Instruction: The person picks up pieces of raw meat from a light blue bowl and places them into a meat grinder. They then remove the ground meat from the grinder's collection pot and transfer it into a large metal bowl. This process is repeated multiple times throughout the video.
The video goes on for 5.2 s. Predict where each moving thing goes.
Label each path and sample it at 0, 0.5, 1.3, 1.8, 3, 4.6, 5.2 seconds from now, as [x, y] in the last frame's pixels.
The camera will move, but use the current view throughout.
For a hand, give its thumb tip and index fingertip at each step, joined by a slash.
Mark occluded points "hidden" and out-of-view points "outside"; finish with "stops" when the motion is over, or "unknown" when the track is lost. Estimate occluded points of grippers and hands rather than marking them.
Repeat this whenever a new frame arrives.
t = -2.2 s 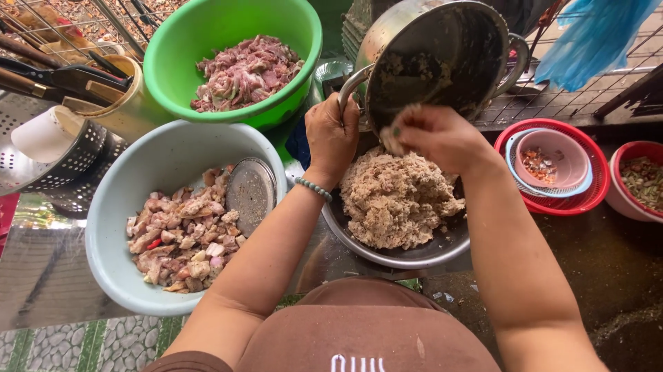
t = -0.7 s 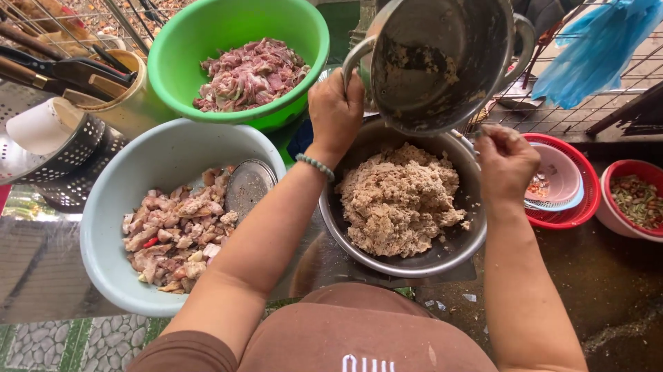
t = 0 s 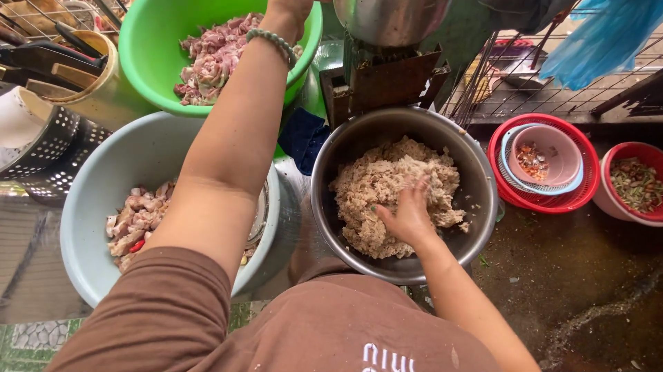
steel grinder pot with two handles: [410, 16] outside stops
round metal lid: [259, 215] [259, 215] [259, 215] [259, 215] [259, 215] [259, 215] [254, 201]
right hand: [374, 205]/[415, 173] [399, 184]/[396, 178] [461, 137]/[460, 133] [398, 157]/[404, 153] [171, 197]/[160, 182] [218, 53]/[230, 56] [313, 192]/[313, 176]

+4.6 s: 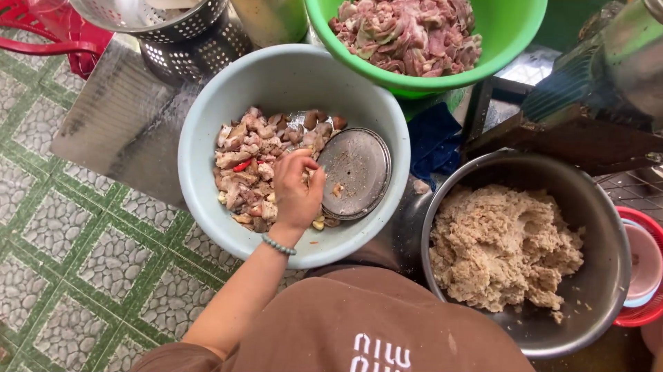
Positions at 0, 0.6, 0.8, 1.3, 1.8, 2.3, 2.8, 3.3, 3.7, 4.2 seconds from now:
round metal lid: [352, 174] [354, 179] [350, 177] [323, 101] [318, 73] [307, 67] outside outside outside outside
left hand: [321, 170]/[315, 167] [353, 138]/[371, 135] [343, 147]/[350, 137] [291, 94]/[289, 88] [268, 57]/[265, 58] [250, 59]/[247, 52] outside outside outside outside
right hand: [554, 83]/[536, 79] [415, 199]/[418, 182] [415, 190]/[420, 176] [455, 169]/[461, 166] outside [335, 149]/[333, 132] outside outside outside [646, 139]/[659, 121]

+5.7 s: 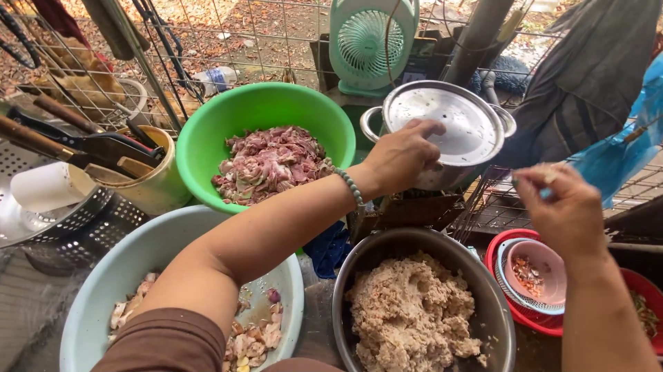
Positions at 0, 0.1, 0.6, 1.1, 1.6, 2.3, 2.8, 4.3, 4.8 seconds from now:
steel grinder pot with two handles: [440, 142] [440, 142] [440, 142] [440, 142] [440, 142] [440, 142] [440, 142] [464, 304] [465, 298]
round metal lid: [443, 122] [440, 118] [429, 120] [476, 139] [454, 141] [452, 136] [457, 137] [472, 338] [474, 333]
left hand: [432, 164]/[429, 167] [432, 160]/[429, 162] [414, 165]/[413, 156] [382, 124]/[384, 118] [391, 134]/[401, 137] [399, 135]/[404, 140] [385, 96]/[389, 114] [417, 349]/[416, 334] [418, 343]/[419, 324]
right hand: [518, 181]/[519, 173] [507, 146]/[508, 140] [441, 137]/[425, 109] [482, 160]/[462, 116] [466, 165]/[452, 123] [453, 154]/[440, 119] [455, 156]/[449, 121] [511, 314]/[516, 307] [511, 313]/[517, 301]

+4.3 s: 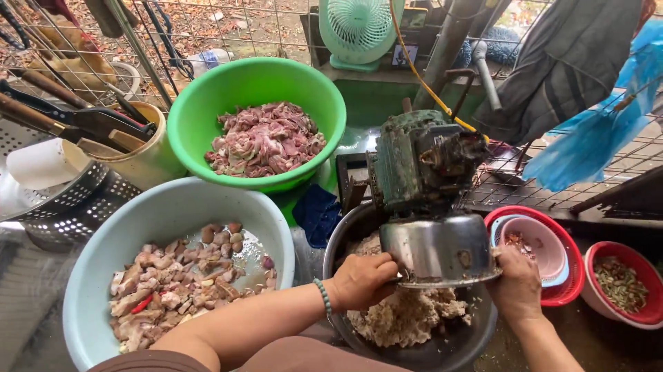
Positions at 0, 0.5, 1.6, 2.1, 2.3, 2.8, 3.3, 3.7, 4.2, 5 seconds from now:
steel grinder pot with two handles: [439, 251] [441, 245] [425, 111] [424, 104] [431, 120] stops
round metal lid: [445, 281] [448, 276] [427, 93] [432, 83] [388, 80] stops
handful of raw meat chunks: hidden hidden hidden hidden hidden hidden hidden hidden [220, 279] [207, 262]
left hand: [393, 292]/[392, 277] [394, 286]/[395, 269] [382, 86]/[375, 92] [383, 74]/[382, 86] [323, 86]/[318, 84] [74, 338]/[59, 349] [96, 330]/[88, 333] [97, 328]/[89, 330] stops
right hand: [486, 263]/[490, 257] [486, 262]/[491, 250] [464, 85]/[470, 83] [457, 74]/[462, 69] unknown

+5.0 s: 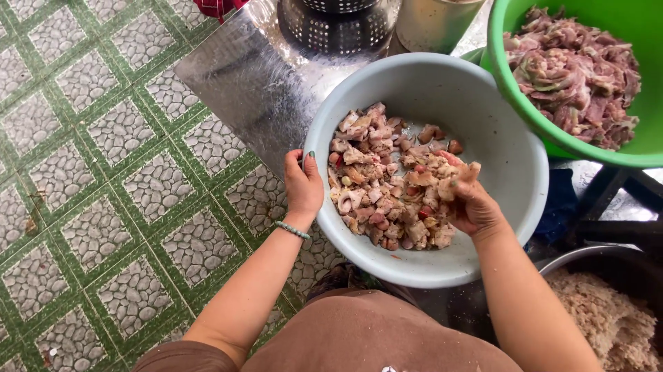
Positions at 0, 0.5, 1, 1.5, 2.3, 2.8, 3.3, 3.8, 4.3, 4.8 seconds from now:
handful of raw meat chunks: [448, 178] [464, 180] [457, 184] [462, 183] [611, 267] outside outside hidden hidden hidden
left hand: [310, 156]/[305, 154] [307, 154]/[299, 155] [311, 154]/[299, 152] [406, 184]/[406, 171] outside outside outside outside outside outside
right hand: [452, 180]/[437, 154] [484, 160]/[455, 147] [480, 157]/[449, 149] [486, 156]/[445, 144] outside/[628, 229] outside outside outside outside outside

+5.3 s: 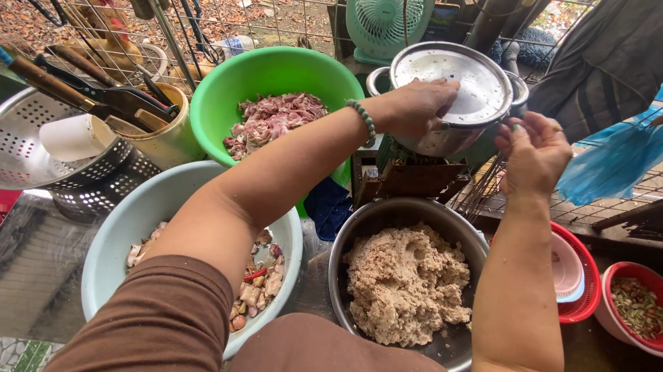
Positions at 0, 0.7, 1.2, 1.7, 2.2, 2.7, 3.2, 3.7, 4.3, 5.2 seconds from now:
round metal lid: [452, 84] hidden hidden hidden hidden hidden hidden [462, 94] [474, 78] [462, 92]
handful of raw meat chunks: hidden hidden hidden [239, 260] [221, 257] [220, 245] [255, 245] [390, 232] [560, 139] hidden
right hand: [518, 126]/[529, 113] [268, 262]/[256, 237] [263, 301]/[248, 273] [243, 263]/[236, 255] [217, 281]/[218, 249] [220, 233]/[213, 238] [254, 224]/[230, 226] [405, 210]/[383, 198] [616, 140]/[584, 125] [580, 126]/[561, 103]

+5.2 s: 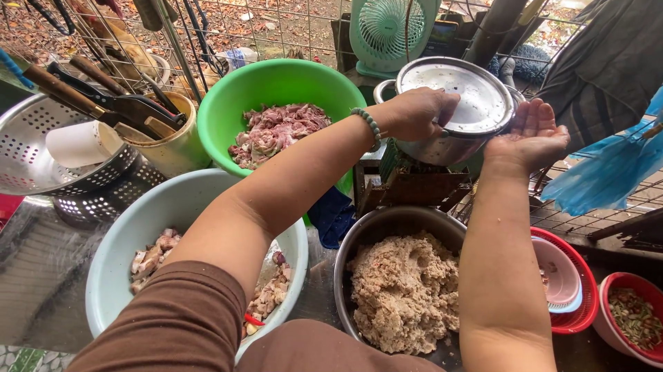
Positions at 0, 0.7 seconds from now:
right hand: [566, 129]/[548, 108] [516, 124]/[520, 113]

